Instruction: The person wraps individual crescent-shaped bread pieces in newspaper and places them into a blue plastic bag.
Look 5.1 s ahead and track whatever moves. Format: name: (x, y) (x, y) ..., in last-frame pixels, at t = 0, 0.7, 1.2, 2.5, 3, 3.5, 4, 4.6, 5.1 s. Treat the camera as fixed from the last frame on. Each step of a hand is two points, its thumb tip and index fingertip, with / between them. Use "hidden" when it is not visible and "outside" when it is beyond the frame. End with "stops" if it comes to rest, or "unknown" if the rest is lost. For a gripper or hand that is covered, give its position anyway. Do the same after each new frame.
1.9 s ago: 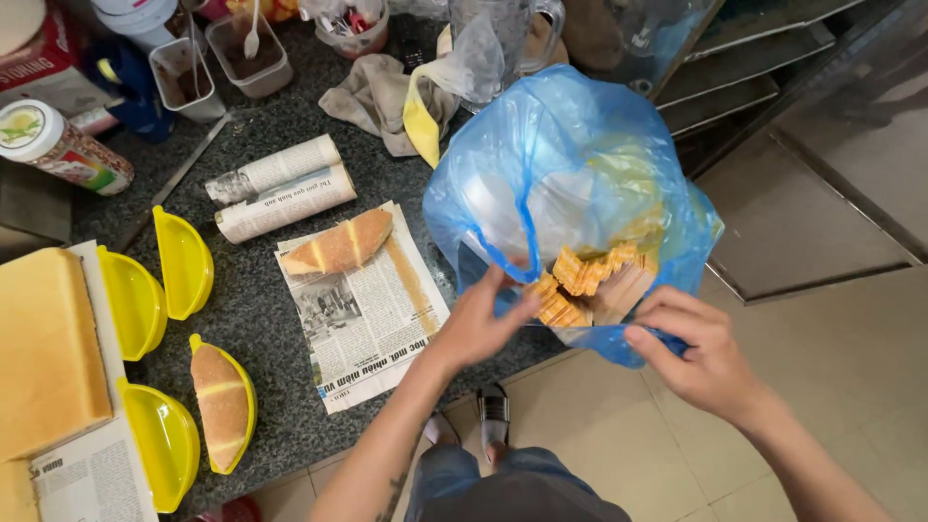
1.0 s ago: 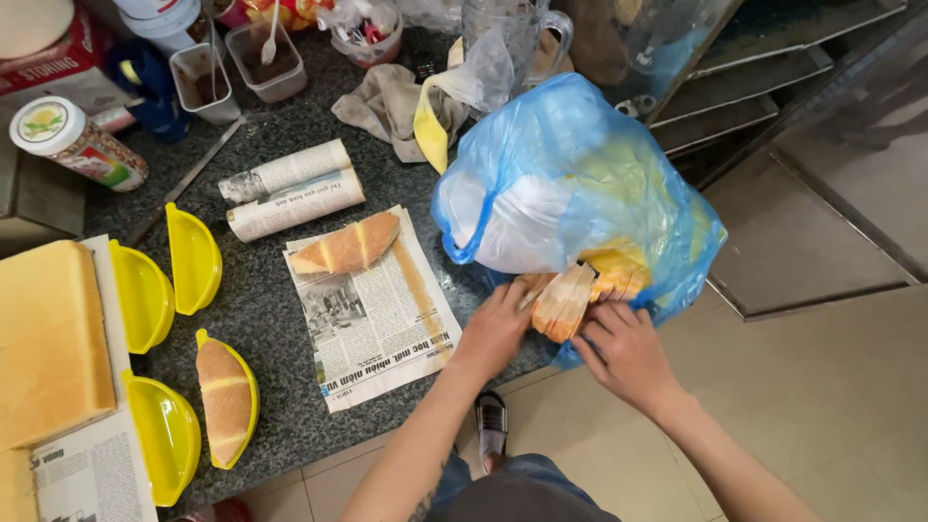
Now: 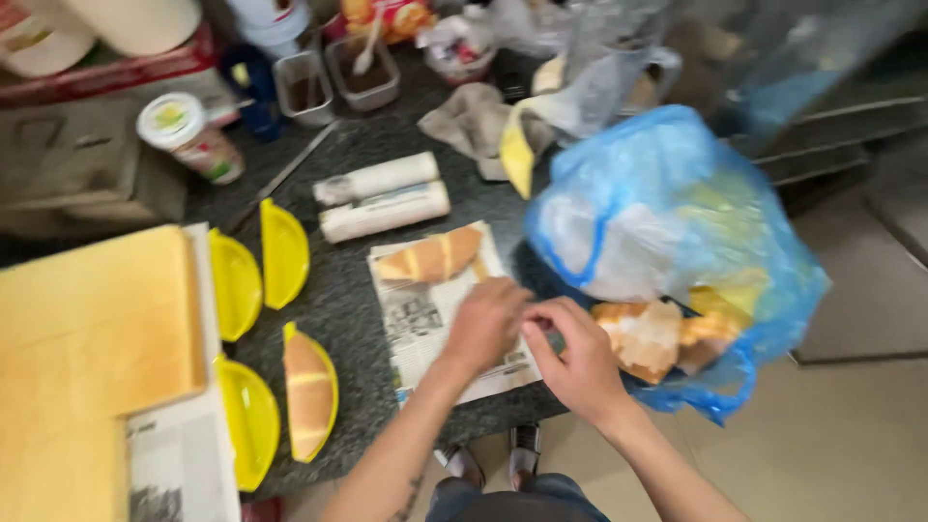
crescent-shaped bread: (429, 258) (446, 249) (384, 261) (217, 361) (422, 294) (455, 331) (433, 342) (425, 345) (423, 351)
yellow banana-shaped tray: (248, 422) (248, 422) (248, 422) (352, 308) (453, 339) (442, 343) (438, 361) (434, 364) (430, 367)
left hand: (525, 313)/(529, 298) (455, 275)/(457, 218) (399, 248)/(383, 216) (210, 345)/(170, 322) (441, 321)/(409, 247) (463, 358)/(465, 293) (432, 365)/(417, 306) (413, 372)/(399, 325) (407, 373)/(395, 344)
right hand: (523, 322)/(521, 318) (467, 317)/(457, 292) (460, 311)/(455, 294) (369, 288)/(399, 298) (486, 310)/(499, 338) (503, 289)/(504, 287) (455, 368)/(445, 303) (450, 367)/(443, 319) (445, 371)/(441, 332)

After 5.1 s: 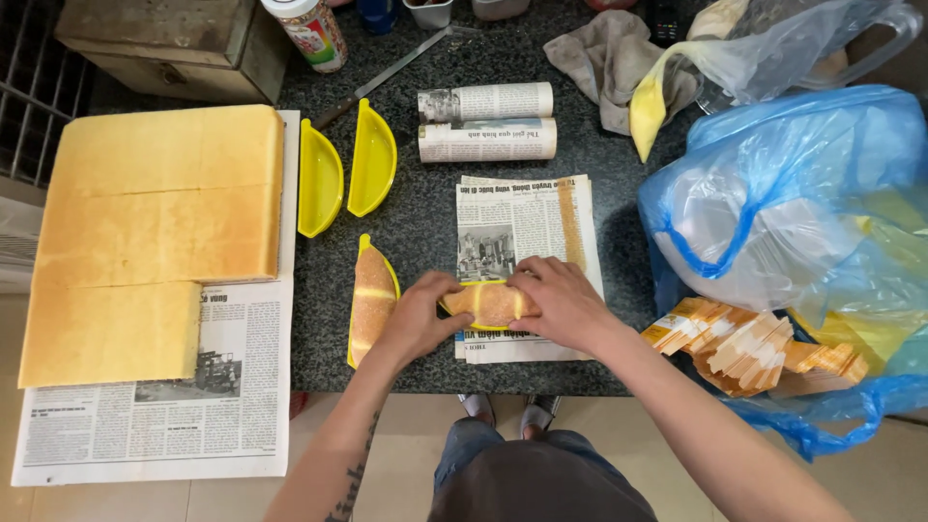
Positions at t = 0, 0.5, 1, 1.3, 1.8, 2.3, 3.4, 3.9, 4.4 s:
crescent-shaped bread: (489, 303) (492, 301) (514, 301) (491, 294) (489, 294) (485, 296) (498, 299) stops
yellow banana-shaped tray: (489, 319) (490, 316) (510, 309) (497, 300) (499, 299) (494, 301) (496, 303) (493, 309) (495, 312)
left hand: (469, 321)/(462, 289) (462, 318)/(450, 285) (516, 327)/(516, 269) (535, 308)/(541, 276) (549, 294)/(545, 293) (555, 296)/(558, 289) (498, 326)/(493, 272) (461, 323)/(457, 276) (454, 314)/(448, 282)
right hand: (508, 330)/(511, 289) (513, 334)/(519, 277) (563, 259)/(563, 254) (561, 286)/(555, 290) (561, 282)/(557, 287) (560, 280)/(556, 282) (508, 323)/(514, 279) (522, 319)/(527, 274) (534, 315)/(545, 273)

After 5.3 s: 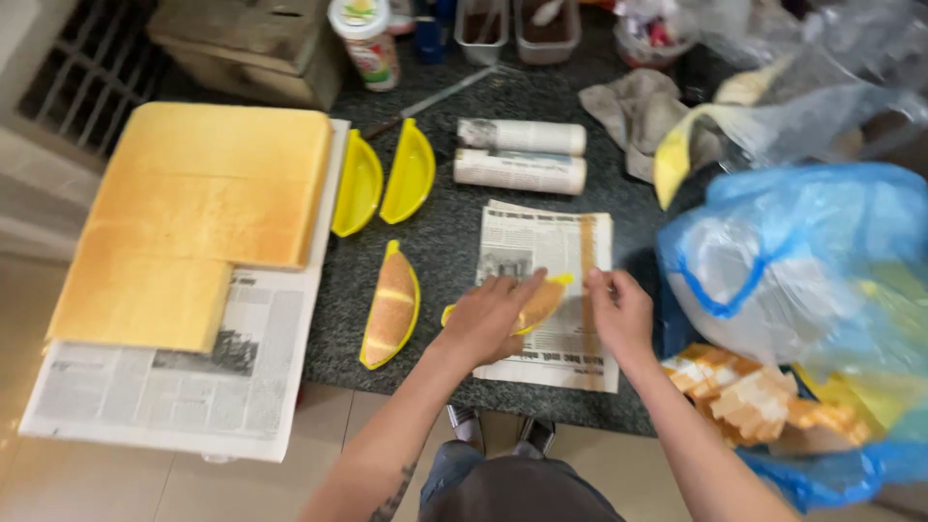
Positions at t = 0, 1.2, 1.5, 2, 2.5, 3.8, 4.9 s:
crescent-shaped bread: (519, 306) hidden hidden hidden (365, 254) stops
yellow banana-shaped tray: (515, 316) (412, 203) stops
newspaper wrapping sheet: (522, 138) (522, 138) (531, 134) (542, 116) (554, 227) (558, 236) (562, 246)
left hand: (519, 343)/(540, 274) (490, 170)/(502, 136) (525, 149)/(548, 110) (539, 142)/(561, 83) (545, 243)/(580, 217) (552, 205)/(545, 207) (569, 259)/(571, 257)
right hand: (593, 273)/(591, 286) (552, 270)/(561, 259) (550, 292)/(561, 273) (551, 283)/(563, 263) (553, 288)/(559, 277) (540, 275)/(552, 265) (619, 254)/(595, 253)

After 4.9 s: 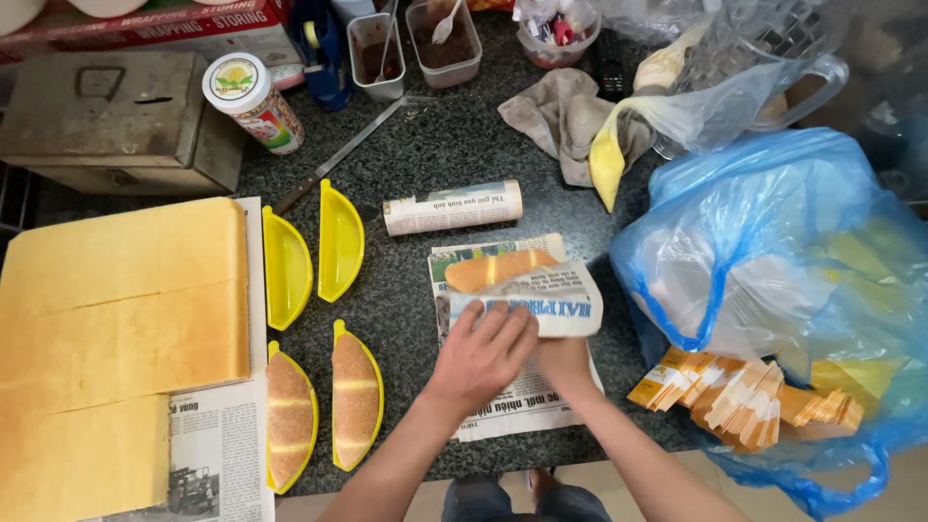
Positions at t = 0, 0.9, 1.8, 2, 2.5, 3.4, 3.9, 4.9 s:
newspaper wrapping sheet: (519, 294) (516, 285) (519, 281) (519, 284) (522, 283) (508, 323) (508, 336) (503, 338)
crescent-shaped bread: hidden hidden (530, 252) (532, 249) (531, 251) (510, 273) (502, 273) (502, 273)
left hand: (528, 327)/(530, 321) (530, 266)/(541, 264) (522, 248)/(531, 242) (525, 250)/(540, 245) (511, 258)/(529, 251) (517, 245)/(535, 240) (464, 329)/(467, 317) (471, 308)/(484, 305)
right hand: (580, 280)/(556, 282) (551, 257)/(553, 254) (548, 263)/(550, 263) (550, 266)/(554, 264) (550, 263)/(551, 262) (554, 328)/(556, 321) (566, 361)/(571, 360) (544, 356)/(555, 345)

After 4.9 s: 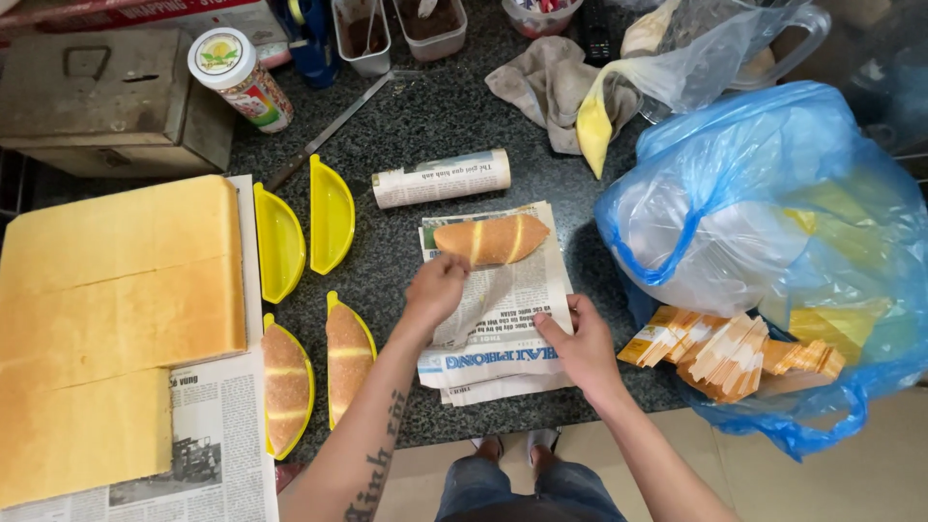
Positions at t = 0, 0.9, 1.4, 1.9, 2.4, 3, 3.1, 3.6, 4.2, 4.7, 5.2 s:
yellow banana-shaped tray: (331, 216) (331, 216) (331, 216) (331, 216) (331, 216) (331, 216) (331, 216) (331, 216) (331, 216) (328, 203) (361, 206)
left hand: (462, 272)/(476, 271) (452, 241)/(469, 232) (432, 232)/(437, 235) (469, 319)/(479, 291) (462, 311)/(476, 304) (476, 325)/(506, 290) (477, 323)/(498, 279) (432, 305)/(428, 254) (334, 244)/(316, 186) (330, 244)/(333, 200) (348, 280)/(360, 240)
right hand: (535, 318)/(546, 308) (555, 334)/(562, 327) (557, 335)/(561, 328) (523, 332)/(525, 304) (510, 351)/(508, 317) (510, 349)/(511, 317) (511, 348)/(511, 317) (507, 349)/(510, 321) (346, 241)/(360, 254) (336, 232)/(345, 247) (372, 241)/(383, 256)

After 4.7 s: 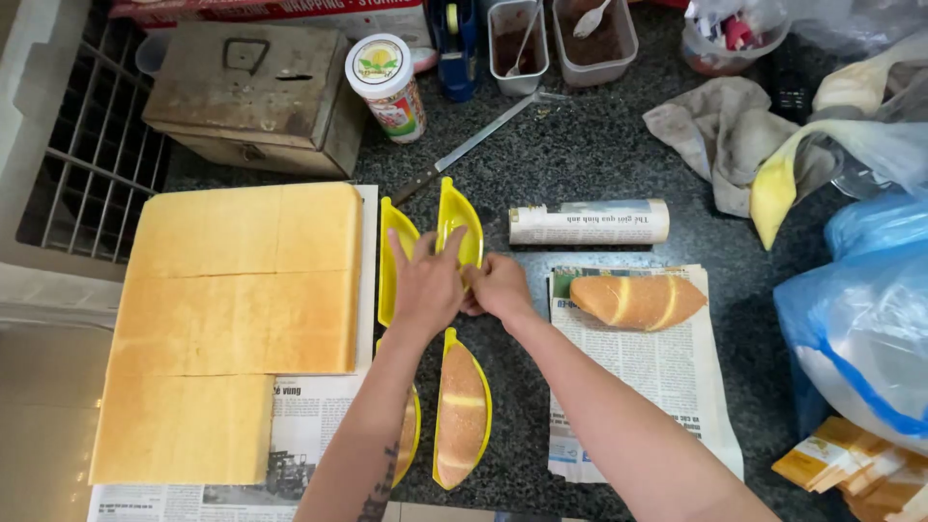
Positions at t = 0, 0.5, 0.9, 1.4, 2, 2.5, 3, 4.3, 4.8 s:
crescent-shaped bread: (637, 302) (637, 302) (637, 302) (645, 305) (654, 331) (674, 397) (674, 412) (644, 421) (624, 415)
yellow banana-shaped tray: (460, 232) (513, 251) (677, 357) (668, 416) (668, 416) (668, 416) (668, 419) (640, 440) (621, 433)
left hand: (453, 275)/(463, 228) (496, 338)/(511, 293) (601, 349)/(603, 329) (640, 329)/(678, 263) (684, 367)/(674, 267) (682, 441)/(688, 337) (678, 454)/(697, 375) (631, 459)/(611, 400) (597, 435)/(587, 399)
right hand: (465, 265)/(471, 283) (523, 296)/(530, 313) (686, 403)/(684, 420) (674, 468)/(668, 491) (722, 415)/(683, 422) (654, 459)/(644, 466) (742, 406)/(740, 397) (671, 468)/(655, 384) (650, 449)/(640, 394)

